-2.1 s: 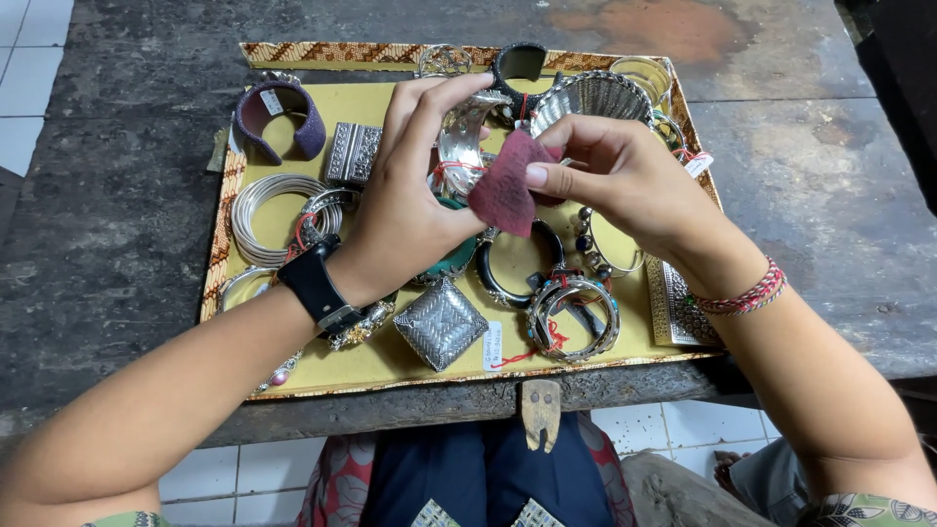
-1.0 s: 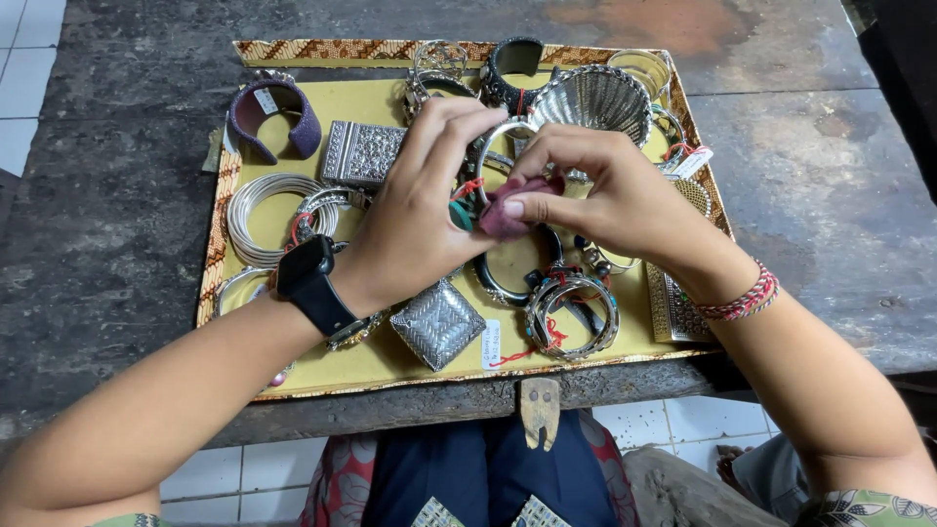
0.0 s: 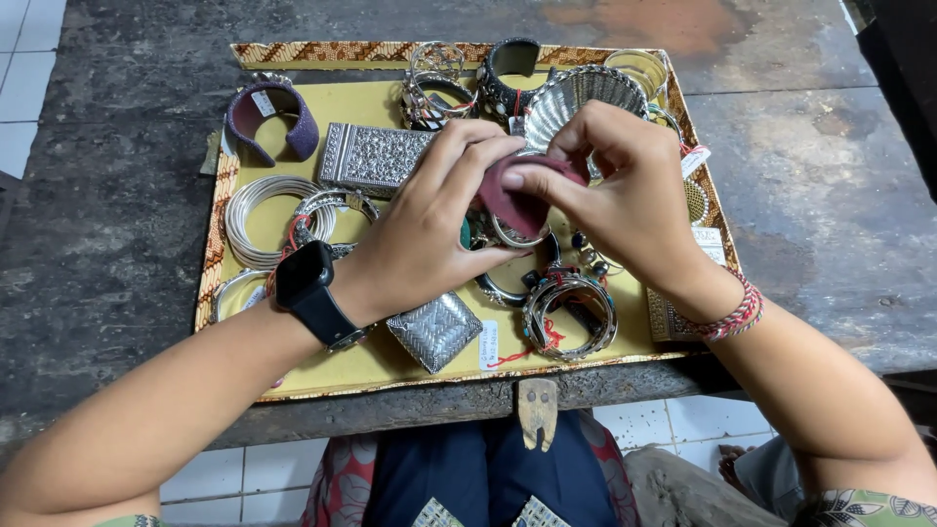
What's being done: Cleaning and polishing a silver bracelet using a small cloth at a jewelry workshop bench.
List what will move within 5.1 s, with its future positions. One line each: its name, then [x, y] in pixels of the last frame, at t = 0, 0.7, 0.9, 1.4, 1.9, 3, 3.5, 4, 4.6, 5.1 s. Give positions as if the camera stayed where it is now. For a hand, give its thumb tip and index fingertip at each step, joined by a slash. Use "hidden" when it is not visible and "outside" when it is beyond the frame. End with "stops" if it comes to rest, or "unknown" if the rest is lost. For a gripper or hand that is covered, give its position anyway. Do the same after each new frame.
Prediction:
silver cuff bracelet with green stones: [515, 202] [505, 174] [511, 202] [510, 206] [511, 206] [506, 189] [505, 186] [502, 176] [500, 197] [502, 197]
maroon polishing cloth: [520, 190] [543, 159] [539, 150] [529, 155] [536, 160] [547, 155] [546, 150] [544, 143] [551, 149] [553, 147]
left hand: [528, 256]/[522, 143] [522, 231]/[499, 120] [525, 248]/[508, 145] [517, 243]/[510, 151] [515, 247]/[514, 152] [510, 238]/[514, 132] [512, 237]/[513, 123] [520, 237]/[507, 114] [523, 241]/[501, 127] [524, 244]/[510, 130]
right hand: [507, 173]/[563, 172] [541, 123]/[589, 144] [538, 133]/[580, 134] [522, 157]/[540, 140] [521, 159]/[533, 158] [536, 147]/[537, 149] [538, 140]/[538, 142] [542, 143]/[546, 138] [530, 158]/[552, 142] [530, 162]/[551, 135]

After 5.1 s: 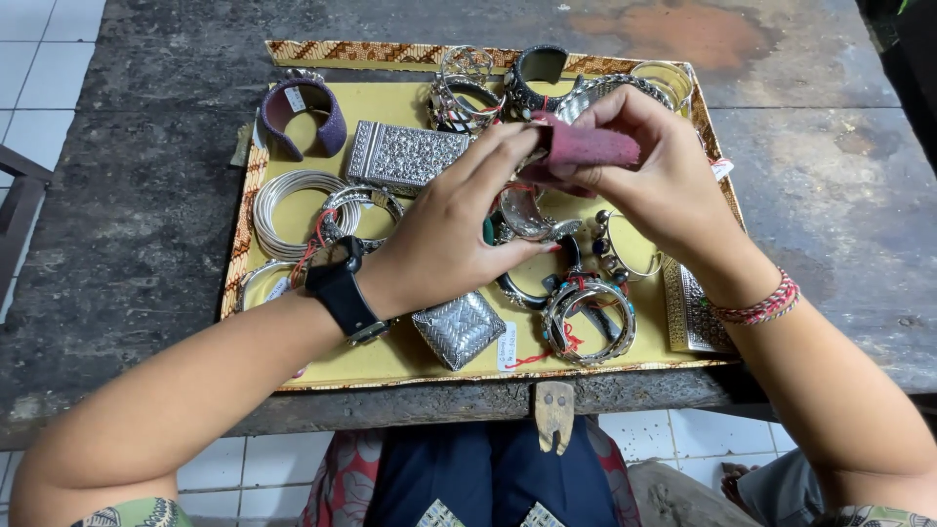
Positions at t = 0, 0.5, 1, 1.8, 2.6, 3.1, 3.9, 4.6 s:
silver cuff bracelet with green stones: [530, 198] [530, 193] [533, 174] [534, 167] [555, 182] [537, 163] [515, 134] [537, 178]
maroon polishing cloth: [583, 151] [581, 144] [581, 145] [585, 136] [584, 137] [593, 161] [618, 127] [599, 175]
left hand: [549, 245]/[543, 133] [544, 240]/[543, 123] [551, 242]/[546, 113] [557, 232]/[548, 96] [554, 243]/[550, 108] [528, 197]/[527, 103] [475, 118]/[482, 181] [526, 181]/[543, 139]
right hand: [559, 165]/[581, 139] [561, 164]/[576, 131] [567, 160]/[568, 149] [579, 144]/[565, 133] [602, 136]/[559, 105] [565, 187]/[573, 144] [624, 148]/[611, 126] [570, 186]/[564, 136]

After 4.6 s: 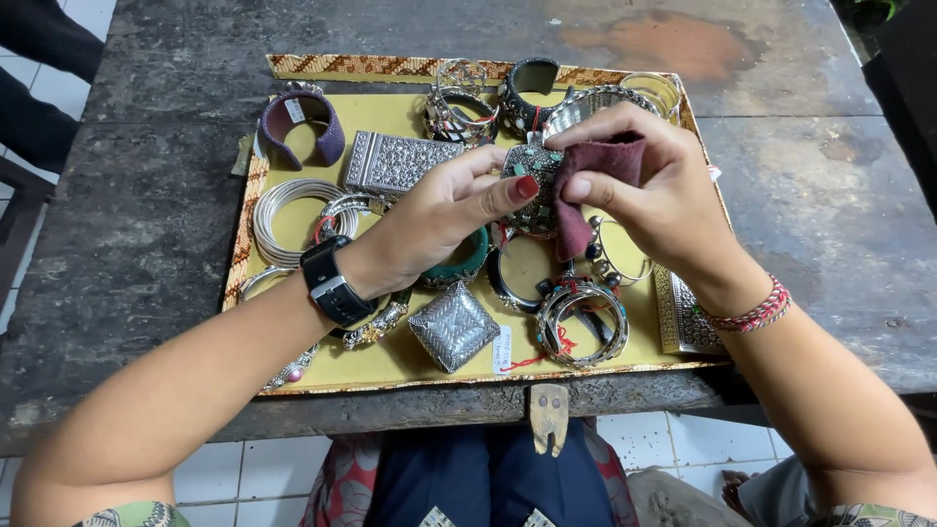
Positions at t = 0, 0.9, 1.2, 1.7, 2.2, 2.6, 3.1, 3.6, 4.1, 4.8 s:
silver cuff bracelet with green stones: [531, 186] [524, 167] [505, 158] [509, 148] [518, 175] [530, 194] [516, 145] [533, 212] [529, 207] [522, 208]
maroon polishing cloth: [590, 183] [614, 123] [600, 131] [535, 211] [518, 245] [512, 246] [537, 201] [546, 179] stops
left hand: [520, 188]/[537, 149] [528, 203]/[529, 120] [534, 210]/[494, 92] [540, 197]/[499, 93] [530, 199]/[529, 124] [532, 207]/[543, 135] [520, 208]/[509, 96] [551, 256]/[545, 141] [539, 248]/[532, 158] [523, 244]/[527, 157]
right hand: [562, 193]/[556, 146] [611, 97]/[607, 115] [612, 108]/[599, 78] [543, 196]/[533, 161] [527, 238]/[515, 211] [519, 240]/[523, 222] [554, 184]/[537, 199] [538, 182]/[558, 117] [557, 160]/[541, 150] [551, 160]/[551, 163]

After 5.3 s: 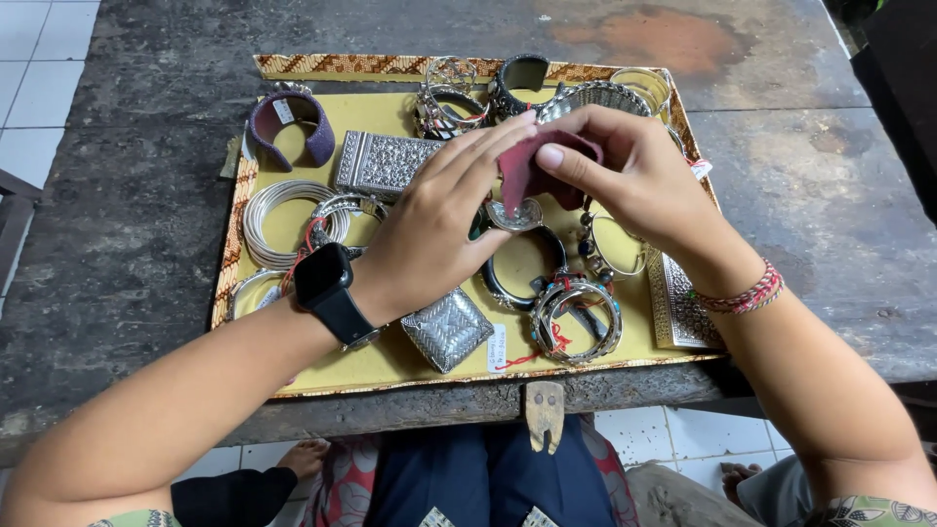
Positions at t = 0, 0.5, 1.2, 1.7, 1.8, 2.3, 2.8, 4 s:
silver cuff bracelet with green stones: [512, 196] [512, 187] [513, 197] [515, 197] [510, 190] [525, 198] [509, 138] [503, 146]
maroon polishing cloth: [539, 164] [539, 169] [528, 175] [531, 173] [540, 164] [549, 156] [565, 160] [615, 108]
left hand: [516, 235]/[528, 134] [536, 241]/[522, 122] [529, 248]/[526, 136] [532, 248]/[531, 133] [537, 243]/[529, 126] [539, 251]/[529, 133] [502, 193]/[492, 83] [496, 173]/[487, 105]
right hand: [543, 156]/[538, 150] [547, 162]/[551, 140] [535, 172]/[549, 151] [541, 170]/[553, 143] [551, 157]/[560, 144] [564, 146]/[565, 137] [554, 160]/[544, 114] [628, 73]/[620, 81]

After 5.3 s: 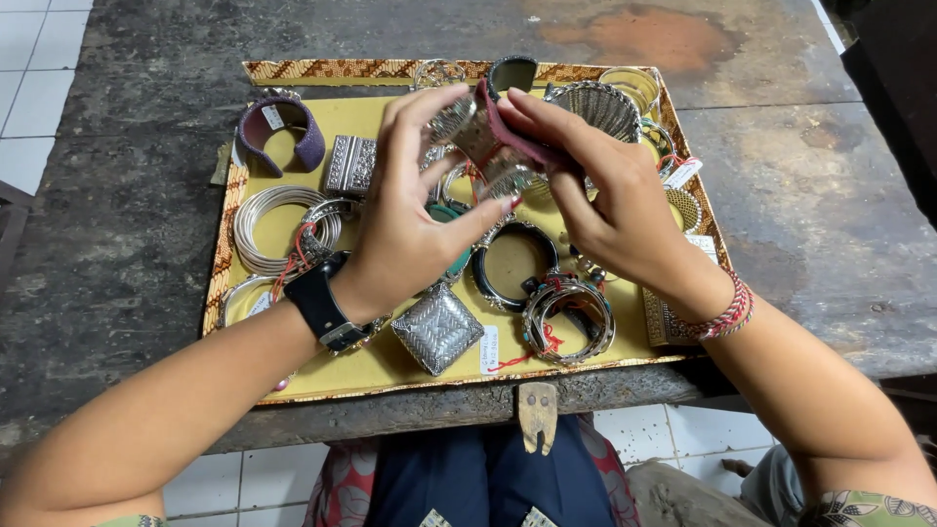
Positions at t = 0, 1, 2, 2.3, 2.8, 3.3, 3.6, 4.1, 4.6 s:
silver cuff bracelet with green stones: [483, 146] [482, 142] [497, 173] [487, 152] [484, 159] [491, 173] [485, 157] [469, 140] [470, 146]
maroon polishing cloth: [515, 132] [522, 127] [510, 117] [518, 127] [516, 129] [517, 131] [520, 134] [508, 144] [511, 155]
left hand: [507, 201]/[461, 92] [507, 198]/[468, 96] [520, 222]/[482, 126] [515, 208]/[479, 113] [513, 208]/[479, 113] [517, 215]/[486, 119] [515, 212]/[486, 114] [492, 183]/[465, 87] [495, 190]/[470, 90]
right hand: [552, 164]/[514, 98] [557, 157]/[523, 82] [558, 163]/[518, 88] [554, 165]/[514, 93] [558, 159]/[518, 87] [557, 158]/[517, 84] [555, 160]/[515, 87] [547, 173]/[500, 104] [545, 172]/[498, 108]

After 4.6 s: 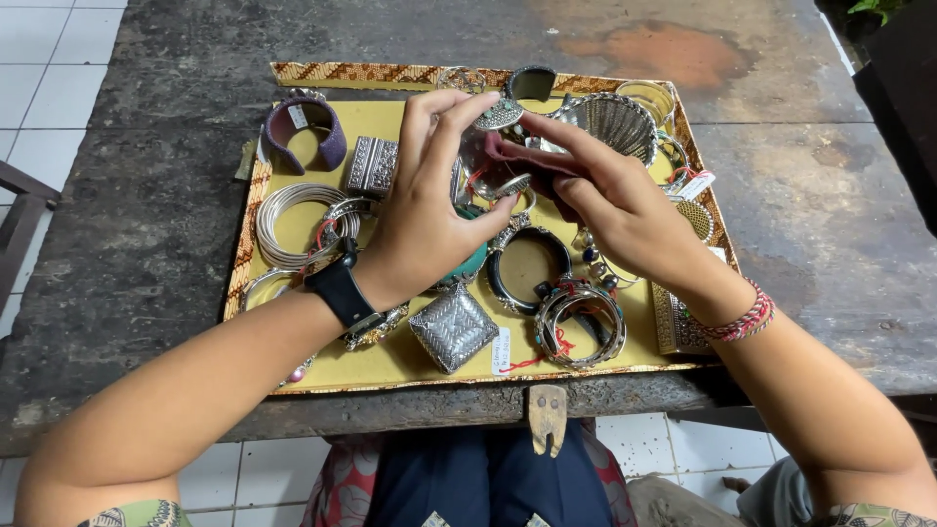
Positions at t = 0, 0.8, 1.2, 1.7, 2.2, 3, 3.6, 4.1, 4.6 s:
silver cuff bracelet with green stones: [490, 149] [486, 137] [486, 139] [491, 143] [489, 145] [505, 190] [526, 193] [538, 223] [530, 221]
maroon polishing cloth: [530, 160] [550, 153] [535, 169] [533, 161] [541, 175] [576, 128] [540, 151] [526, 183] [530, 183]
left hand: [512, 193]/[494, 96] [511, 183]/[479, 91] [511, 185]/[482, 93] [512, 191]/[488, 95] [514, 191]/[476, 84] [529, 232]/[528, 138] [538, 229]/[518, 148] [544, 226]/[541, 183] [538, 211]/[537, 208]
right hand: [562, 177]/[519, 115] [583, 160]/[544, 102] [571, 175]/[524, 117] [570, 182]/[523, 121] [572, 172]/[523, 120] [596, 120]/[604, 107] [537, 175]/[543, 139] [544, 172]/[546, 167] [576, 196]/[558, 190]

